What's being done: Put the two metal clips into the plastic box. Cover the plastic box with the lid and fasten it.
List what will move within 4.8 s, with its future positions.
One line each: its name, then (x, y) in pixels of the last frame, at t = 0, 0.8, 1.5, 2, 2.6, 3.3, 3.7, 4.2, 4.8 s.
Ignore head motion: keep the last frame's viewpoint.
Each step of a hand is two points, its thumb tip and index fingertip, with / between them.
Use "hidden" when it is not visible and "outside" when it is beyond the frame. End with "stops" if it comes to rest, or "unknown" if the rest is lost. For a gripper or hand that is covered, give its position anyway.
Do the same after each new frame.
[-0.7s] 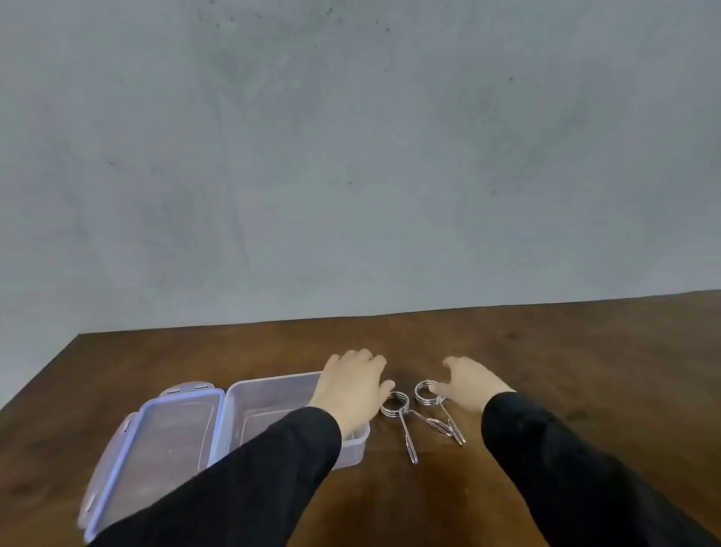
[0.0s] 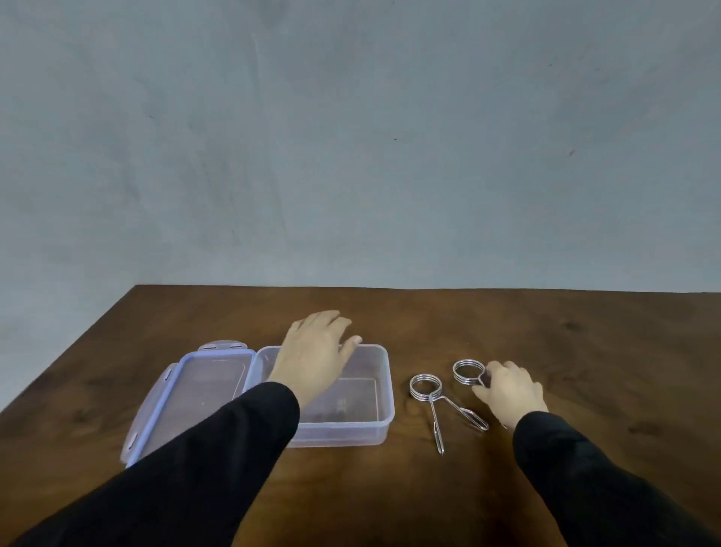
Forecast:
metal spring clip: (479, 378) (298, 388) (285, 398) (291, 403) stops
metal spring clip: (439, 404) (439, 404) (439, 404) (433, 400) (419, 342) (278, 391) (279, 393) (282, 391) (270, 384)
left hand: (355, 335)/(348, 321) (225, 386)/(230, 381) (226, 385)/(230, 370) (228, 385)/(230, 370) (227, 384)/(229, 370) (226, 383)/(227, 367) (227, 384)/(228, 367) (227, 384)/(228, 368) (220, 381)/(226, 368)
right hand: (474, 382)/(485, 378) (287, 397)/(297, 378) (268, 393)/(279, 367) (410, 393)/(439, 378) (410, 346)/(420, 343) (275, 400)/(282, 383) (278, 402)/(284, 383) (281, 405)/(287, 382) (264, 364)/(270, 352)

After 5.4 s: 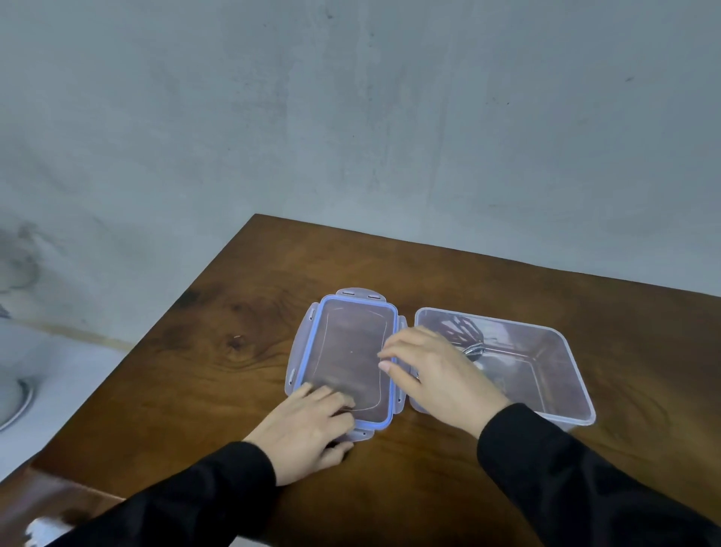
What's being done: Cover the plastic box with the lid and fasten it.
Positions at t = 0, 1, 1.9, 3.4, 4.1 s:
clear lid with blue rim: (347, 361) (440, 166) (500, 354) (494, 363) (489, 364)
left hand: (352, 444)/(344, 437) (333, 75)/(349, 90) (415, 310)/(413, 332) (434, 338)/(418, 311) (484, 418)/(464, 367)
right hand: (384, 361)/(380, 361) (487, 225)/(499, 209) (592, 343)/(577, 338) (574, 366)/(557, 355) (498, 325)/(498, 313)

